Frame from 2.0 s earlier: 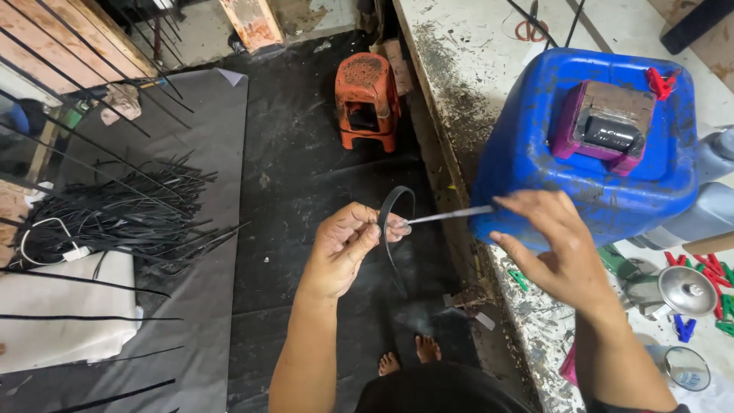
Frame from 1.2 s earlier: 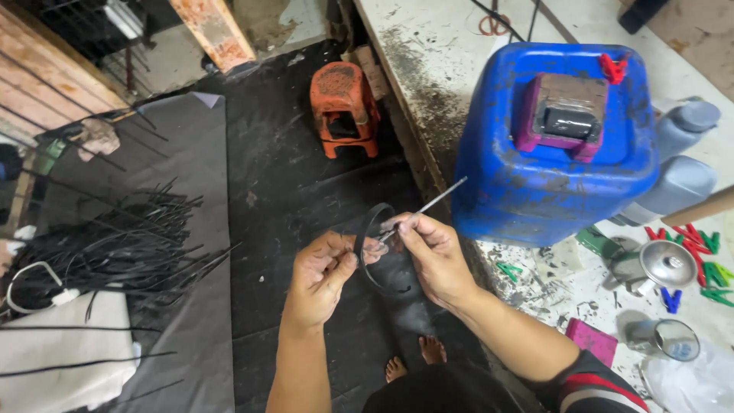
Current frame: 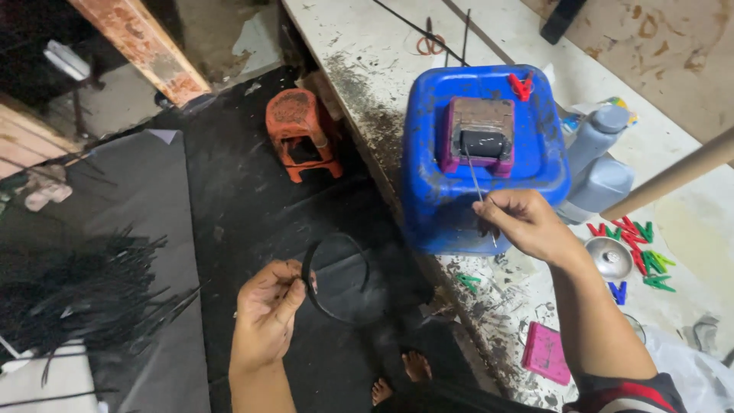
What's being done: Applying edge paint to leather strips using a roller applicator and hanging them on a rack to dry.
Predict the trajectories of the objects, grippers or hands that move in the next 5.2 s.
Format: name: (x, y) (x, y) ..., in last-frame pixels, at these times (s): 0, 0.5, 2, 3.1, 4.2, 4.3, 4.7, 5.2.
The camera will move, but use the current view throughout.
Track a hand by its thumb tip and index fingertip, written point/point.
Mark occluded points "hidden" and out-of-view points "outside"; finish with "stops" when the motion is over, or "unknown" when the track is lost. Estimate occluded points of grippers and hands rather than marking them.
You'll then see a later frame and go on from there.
black leather strip: (307, 264) (262, 256) (240, 269) (259, 280) (256, 265) (251, 260) (223, 269) (213, 278)
thin metal rod: (479, 195) (368, 246) (303, 280) (515, 164) (393, 224) (360, 244) (280, 271) (269, 284)
left hand: (301, 282)/(304, 279) (259, 263)/(263, 260) (236, 270)/(239, 268) (247, 299)/(260, 284) (250, 276)/(255, 264) (246, 271)/(247, 263) (217, 276)/(221, 273) (211, 280)/(212, 278)
right hand: (475, 205)/(486, 229) (387, 275)/(389, 270) (348, 270)/(360, 270) (521, 196)/(543, 207) (416, 248)/(452, 250) (389, 269)/(428, 264) (313, 294)/(355, 275) (297, 299)/(334, 279)

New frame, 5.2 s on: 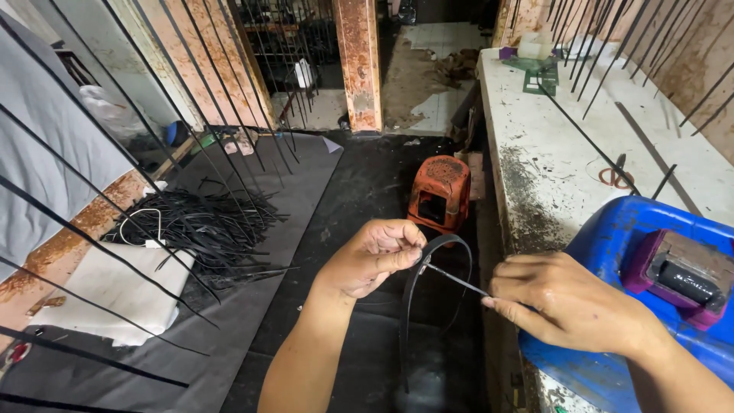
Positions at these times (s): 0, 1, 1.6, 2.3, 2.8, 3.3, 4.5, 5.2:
black leather strip: (423, 255) (415, 253) (416, 239) (415, 226) (415, 226) (406, 251) (398, 271) (415, 299)
thin metal rod: (462, 282) (444, 288) (440, 288) (435, 296) (469, 311) hidden hidden hidden
left hand: (421, 255)/(421, 254) (415, 244)/(418, 244) (418, 233)/(421, 226) (416, 218)/(420, 214) (415, 219)/(421, 215) (391, 269)/(394, 253) (389, 276)/(388, 265) (405, 290)/(403, 291)
right hand: (487, 305)/(513, 311) (492, 292)/(498, 296) (489, 276)/(498, 290) (475, 280)/(483, 287) (515, 305)/(521, 310) outside outside (575, 366)/(580, 366)

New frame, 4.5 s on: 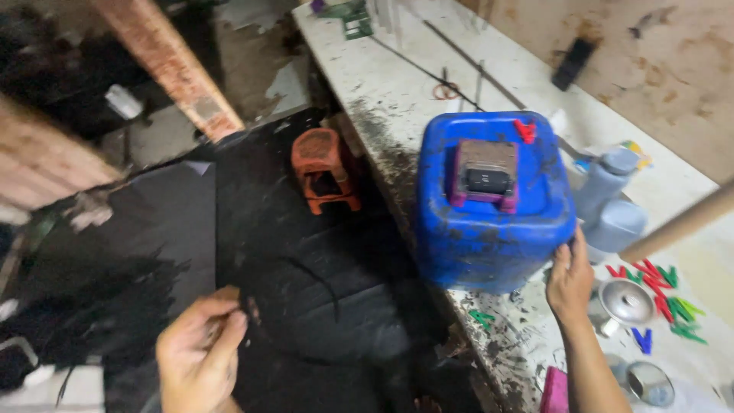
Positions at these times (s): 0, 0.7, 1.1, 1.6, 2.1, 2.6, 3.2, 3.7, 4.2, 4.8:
black leather strip: (249, 307) (248, 348) outside outside outside outside outside outside outside hidden
left hand: (240, 319)/(234, 308) (235, 344)/(231, 348) outside outside outside outside outside outside outside unknown
right hand: (564, 246)/(574, 223) (458, 283)/(461, 281) (321, 335)/(326, 333) outside outside outside outside outside outside outside

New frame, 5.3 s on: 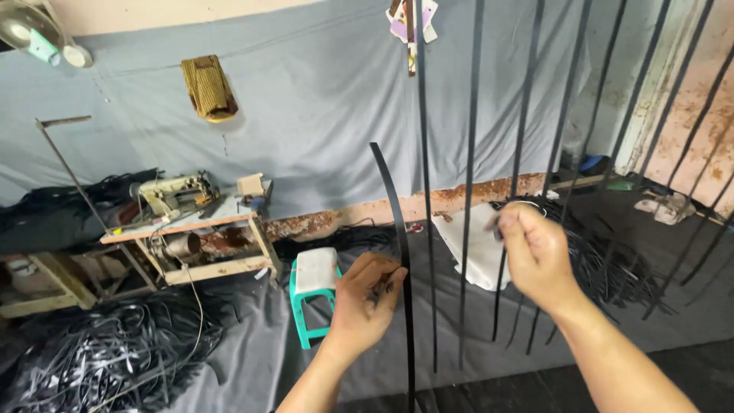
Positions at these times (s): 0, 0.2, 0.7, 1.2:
black leather strip: (407, 281) (385, 256) (353, 190) (359, 146)
left hand: (400, 272)/(403, 276) (378, 246)/(379, 248) (349, 188)/(350, 189) (356, 144)/(355, 141)
right hand: (507, 216)/(492, 230) (488, 141)/(474, 135) outside unknown

